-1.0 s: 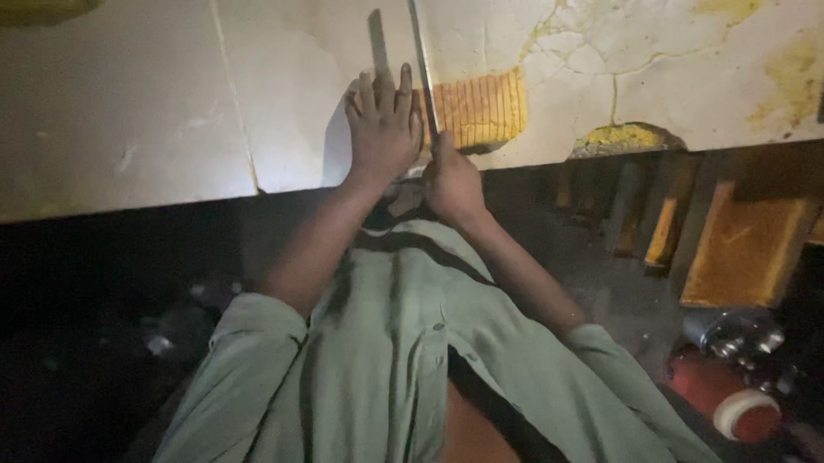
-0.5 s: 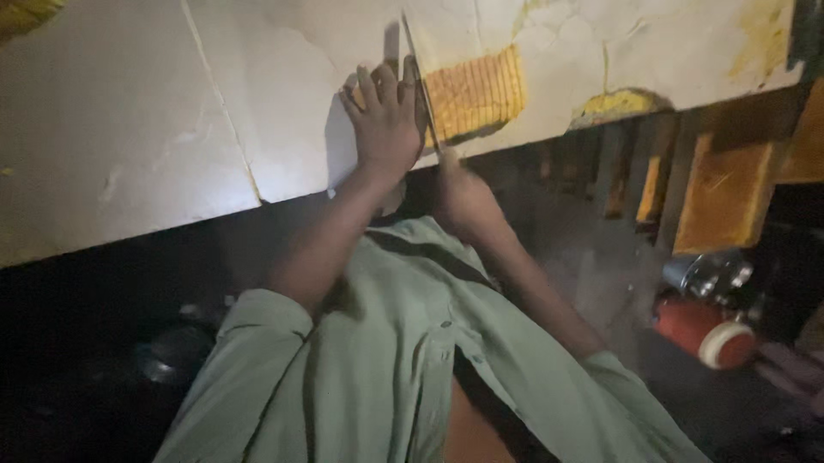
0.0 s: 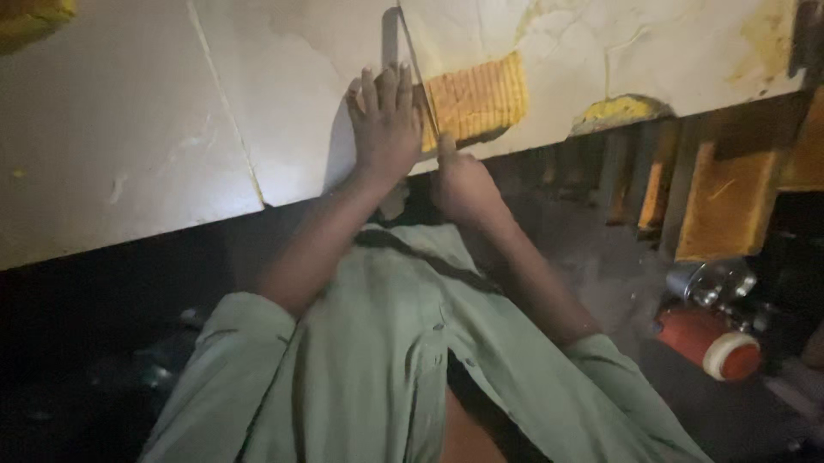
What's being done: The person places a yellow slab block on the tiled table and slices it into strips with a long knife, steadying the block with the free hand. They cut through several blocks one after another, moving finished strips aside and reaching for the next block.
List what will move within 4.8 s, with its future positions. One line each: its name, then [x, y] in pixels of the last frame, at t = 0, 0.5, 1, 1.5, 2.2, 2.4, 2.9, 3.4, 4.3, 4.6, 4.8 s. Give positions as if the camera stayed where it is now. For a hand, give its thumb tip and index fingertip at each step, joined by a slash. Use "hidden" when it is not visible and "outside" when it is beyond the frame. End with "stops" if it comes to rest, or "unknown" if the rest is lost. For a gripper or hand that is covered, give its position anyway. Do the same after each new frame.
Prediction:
long knife with dark handle: [425, 96] [434, 158] [434, 167] [400, 78] [392, 78] [433, 185] [385, 81] [394, 99] [374, 93] [403, 169] [384, 110]
left hand: [416, 110]/[401, 64] [416, 117]/[400, 69] [409, 115]/[397, 70] [402, 111]/[386, 64] [393, 106]/[379, 63] [397, 110]/[383, 67] [389, 111]/[373, 65] [389, 112]/[374, 63] [378, 116]/[358, 68] [382, 121]/[361, 73] [376, 118]/[355, 72]
right hand: [437, 176]/[444, 142] [447, 236]/[454, 188] [430, 239]/[445, 188] [419, 171]/[422, 131] [413, 175]/[420, 128] [438, 249]/[439, 206] [400, 181]/[410, 138] [409, 186]/[424, 148] [391, 182]/[397, 134] [413, 242]/[418, 204] [395, 192]/[407, 159]

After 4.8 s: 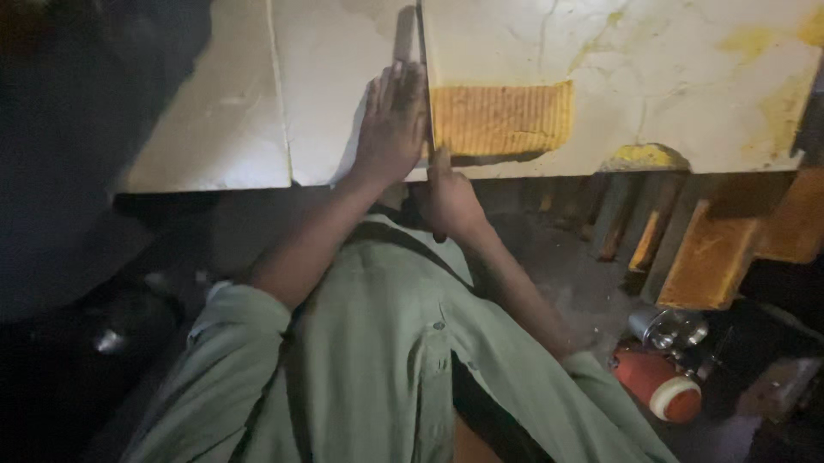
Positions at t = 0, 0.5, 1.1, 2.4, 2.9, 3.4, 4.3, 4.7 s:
long knife with dark handle: [429, 109] [420, 107] [416, 138] [550, 51] outside outside [647, 43] outside
yellow slab block with brown top: [484, 122] [484, 122] [484, 122] [472, 113] outside outside stops
left hand: [420, 116]/[411, 66] [414, 115]/[403, 70] [407, 119]/[399, 72] [433, 159]/[401, 95] [270, 3]/outside outside [425, 82]/[384, 59] [454, 77]/[414, 52]
right hand: [422, 193]/[440, 162] [408, 182]/[426, 155] [411, 214]/[428, 185] [544, 124]/[550, 111] outside outside [673, 73]/[674, 59] outside

